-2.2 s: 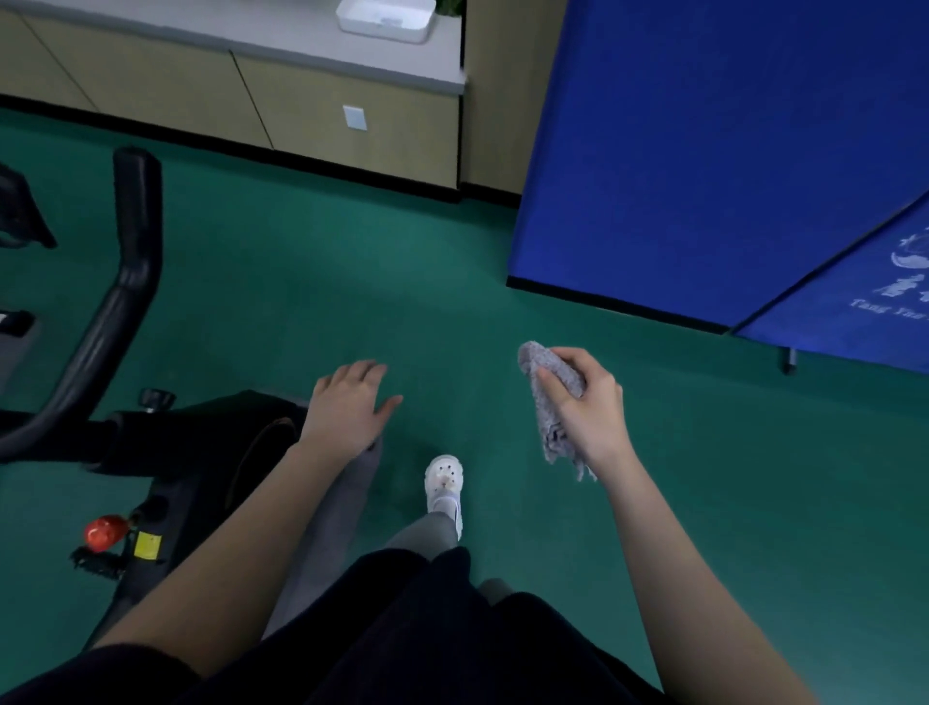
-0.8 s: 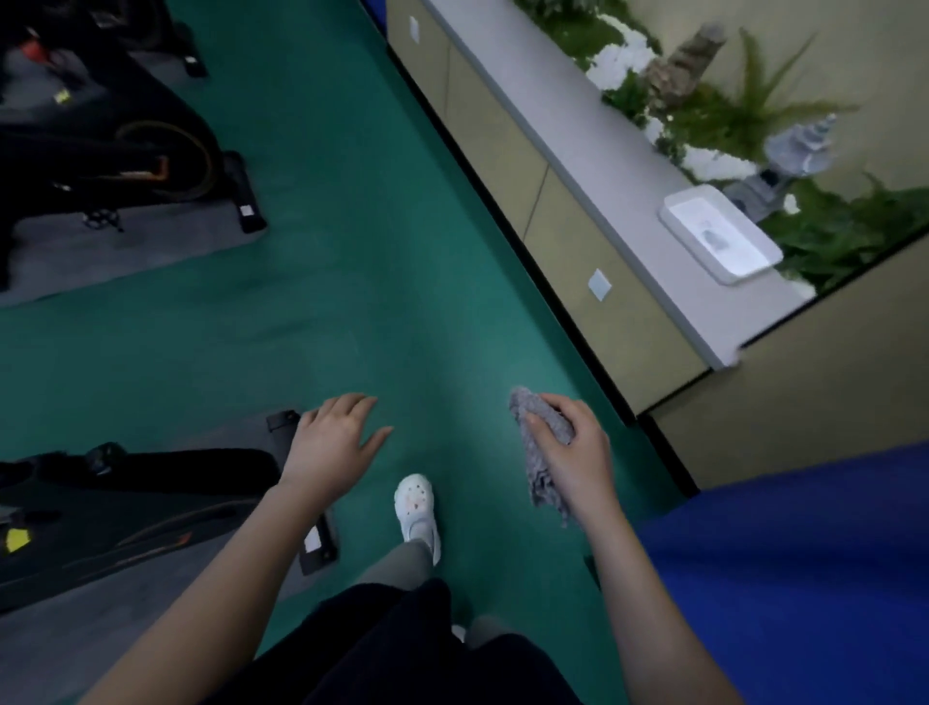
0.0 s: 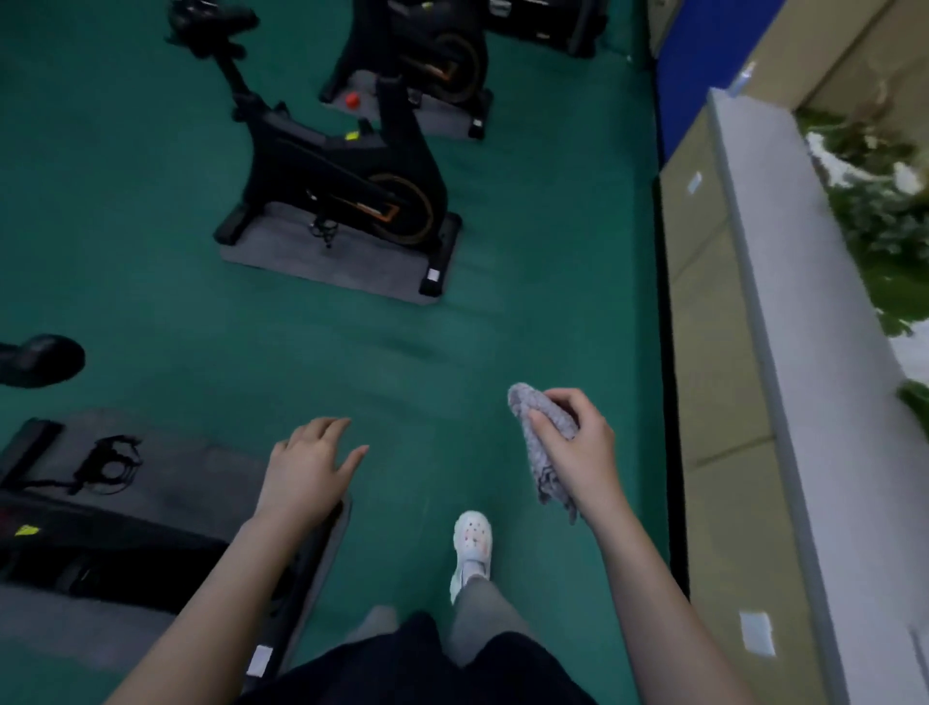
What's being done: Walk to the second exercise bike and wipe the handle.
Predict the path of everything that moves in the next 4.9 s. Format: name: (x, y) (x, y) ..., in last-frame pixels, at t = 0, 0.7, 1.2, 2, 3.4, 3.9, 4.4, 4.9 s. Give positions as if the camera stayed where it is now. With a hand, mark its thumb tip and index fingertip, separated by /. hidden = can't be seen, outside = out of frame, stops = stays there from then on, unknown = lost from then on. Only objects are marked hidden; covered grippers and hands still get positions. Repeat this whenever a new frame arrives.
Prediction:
gray cleaning cloth: (541, 436) (442, 200) (295, 110) (36, 67) outside outside outside (35, 346)
left hand: (361, 447)/(343, 419) (331, 263)/(305, 258) (222, 195)/(194, 200) (59, 181)/(28, 206) outside (30, 273)/(93, 294) (19, 347)/(83, 361) (39, 363)/(74, 365)
right hand: (530, 415)/(537, 404) (429, 192)/(428, 183) (282, 108)/(277, 96) (19, 73)/(6, 62) outside outside outside (52, 334)/(79, 341)

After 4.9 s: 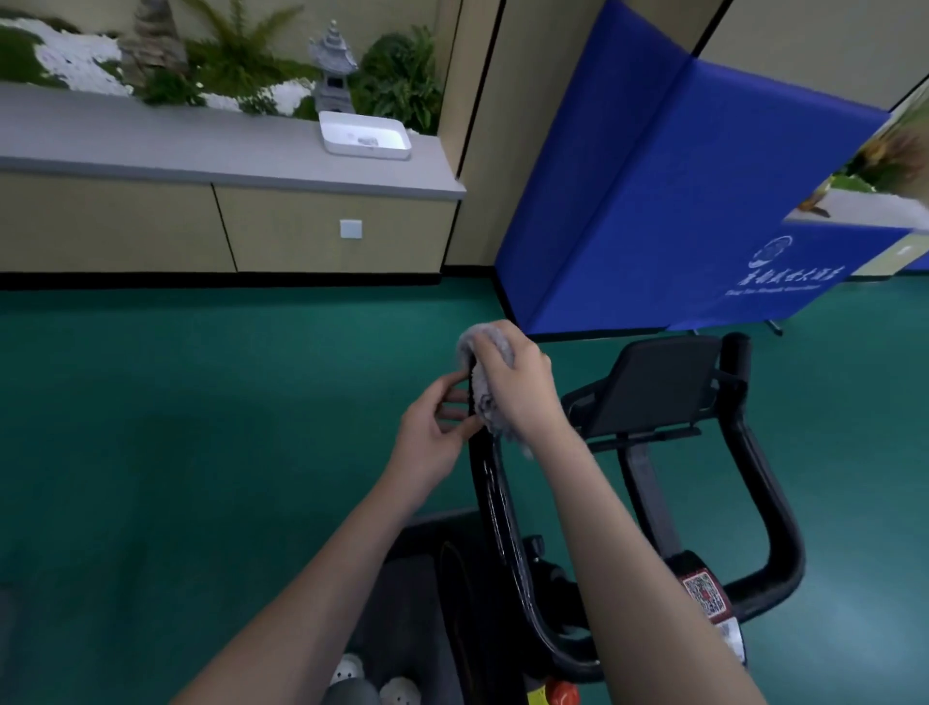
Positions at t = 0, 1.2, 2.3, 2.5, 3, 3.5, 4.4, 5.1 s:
gray cleaning cloth: (485, 371) (496, 375) (507, 392) (503, 377) (494, 399) (502, 477) (489, 483) (494, 504)
left hand: (483, 418)/(475, 377) (480, 433)/(471, 405) (488, 454)/(481, 440) (489, 455)/(479, 440) (485, 459)/(472, 435) (475, 463)/(472, 437) (492, 415)/(484, 393) (488, 418)/(482, 394)
right hand: (479, 338)/(469, 348) (484, 381)/(480, 355) (462, 422)/(457, 418) (448, 390)/(456, 386) (492, 356)/(487, 337) (500, 426)/(489, 411) (502, 441)/(512, 448) (485, 447)/(500, 448)

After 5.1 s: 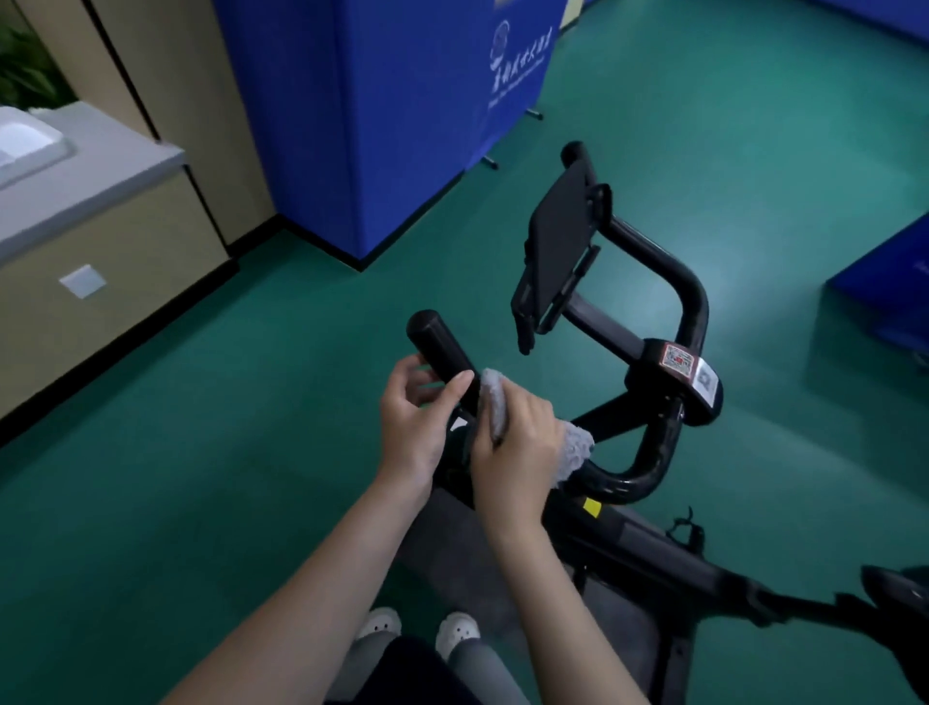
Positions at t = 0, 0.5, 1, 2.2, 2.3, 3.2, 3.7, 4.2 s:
gray cleaning cloth: (525, 433) (523, 420) (542, 446) (445, 459) (455, 464) (509, 488) (565, 522) (603, 509)
left hand: (467, 373)/(443, 357) (464, 371)/(441, 355) (466, 375)/(441, 355) (467, 376)/(443, 352) (467, 374)/(444, 351) (507, 416)/(481, 383) stops
right hand: (483, 398)/(490, 386) (492, 381)/(482, 388) (525, 389)/(519, 407) (453, 430)/(465, 427) (477, 442)/(481, 441) (548, 465)/(544, 488) (616, 500)/(612, 517) (618, 489)/(622, 485)

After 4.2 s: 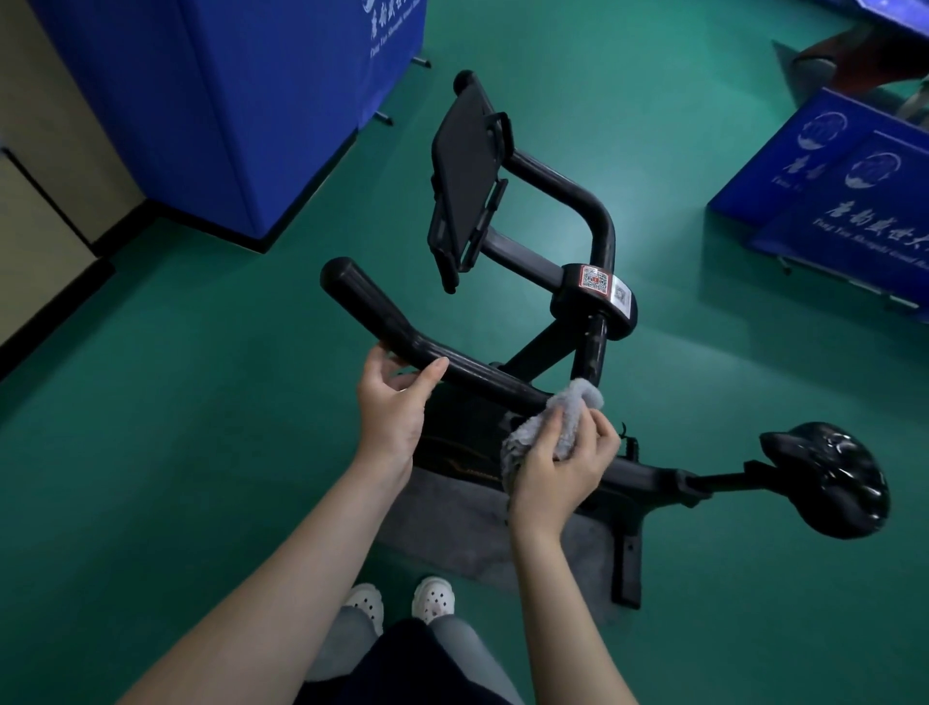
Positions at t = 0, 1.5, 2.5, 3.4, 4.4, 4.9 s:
gray cleaning cloth: (549, 427) (563, 398) (585, 364) (599, 364) (598, 388) (591, 406)
left hand: (444, 359)/(415, 337) (443, 369)/(391, 348) (523, 369)/(511, 378) stops
right hand: (559, 405)/(562, 402) (543, 375)/(546, 386) (569, 356)/(558, 357) (595, 354)/(598, 337) (611, 351)/(609, 341) (591, 377)/(593, 348)

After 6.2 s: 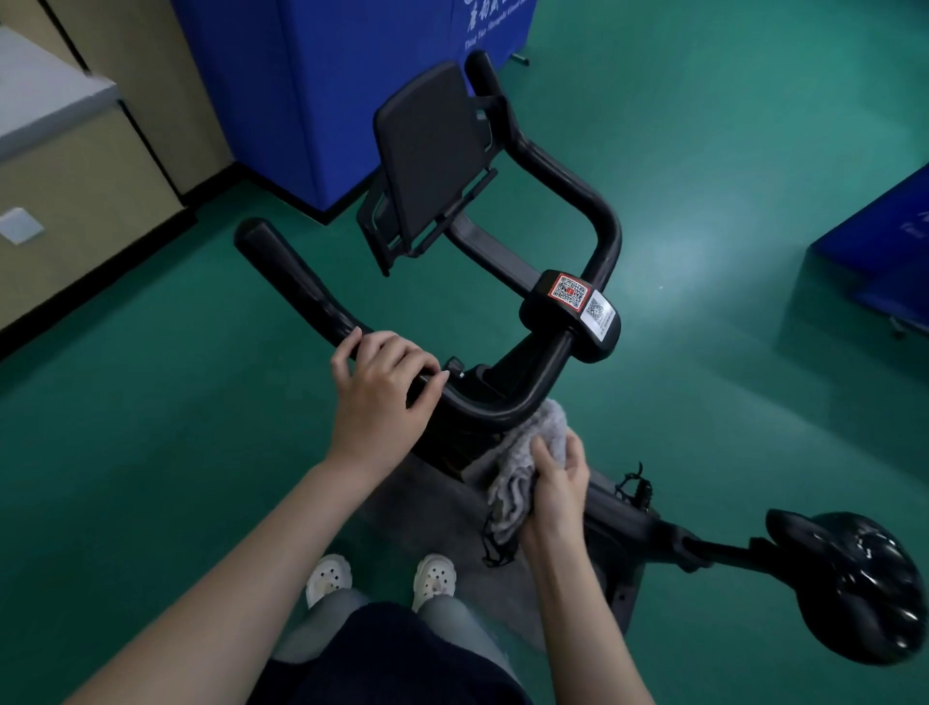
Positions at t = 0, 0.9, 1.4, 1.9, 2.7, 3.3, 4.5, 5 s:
gray cleaning cloth: (520, 468) (540, 337) (561, 339) (561, 386) (556, 406) (579, 381) (565, 467) (505, 394)
left hand: (443, 372)/(430, 376) (442, 370)/(430, 377) (441, 370)/(432, 376) (440, 369)/(431, 378) (439, 370)/(431, 376) (439, 368)/(431, 377) (457, 385)/(449, 375) (390, 389)/(386, 371)
right hand: (528, 442)/(532, 427) (533, 336)/(528, 334) (562, 337)/(547, 324) (559, 369)/(568, 353) (555, 373)/(544, 367) (574, 362)/(576, 360) (561, 443)/(571, 434) (493, 380)/(503, 361)

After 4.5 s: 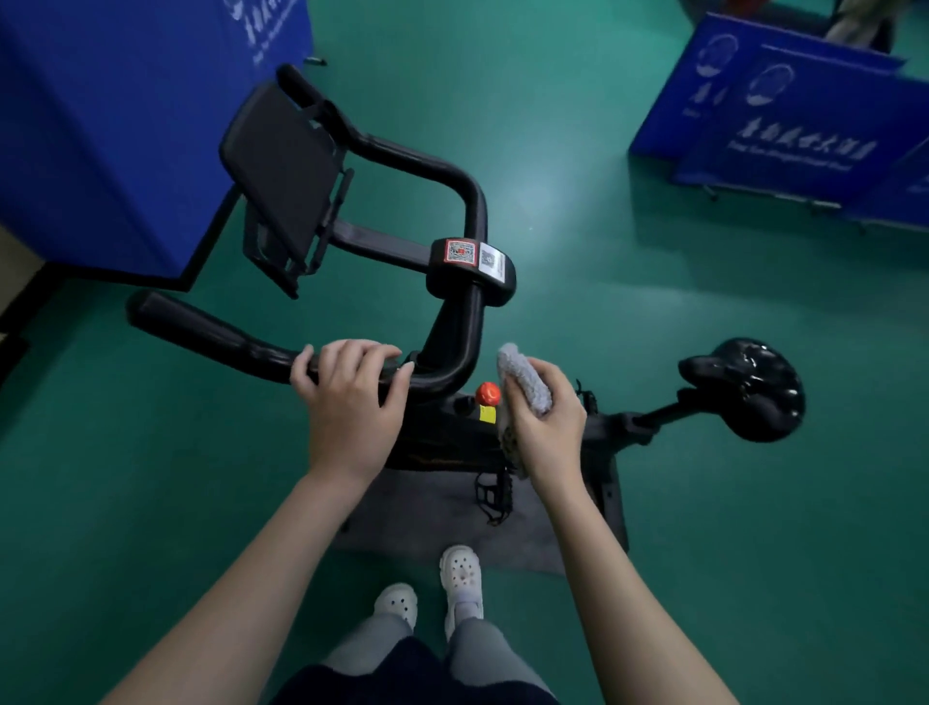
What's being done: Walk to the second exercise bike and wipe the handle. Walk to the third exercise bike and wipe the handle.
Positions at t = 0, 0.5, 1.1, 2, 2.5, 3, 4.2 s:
gray cleaning cloth: (520, 392) (448, 352) (275, 539) hidden hidden hidden hidden
left hand: (405, 365)/(393, 362) (349, 392)/(336, 380) outside unknown
right hand: (508, 375)/(513, 364) (434, 344)/(435, 326) (259, 559)/(230, 525) unknown

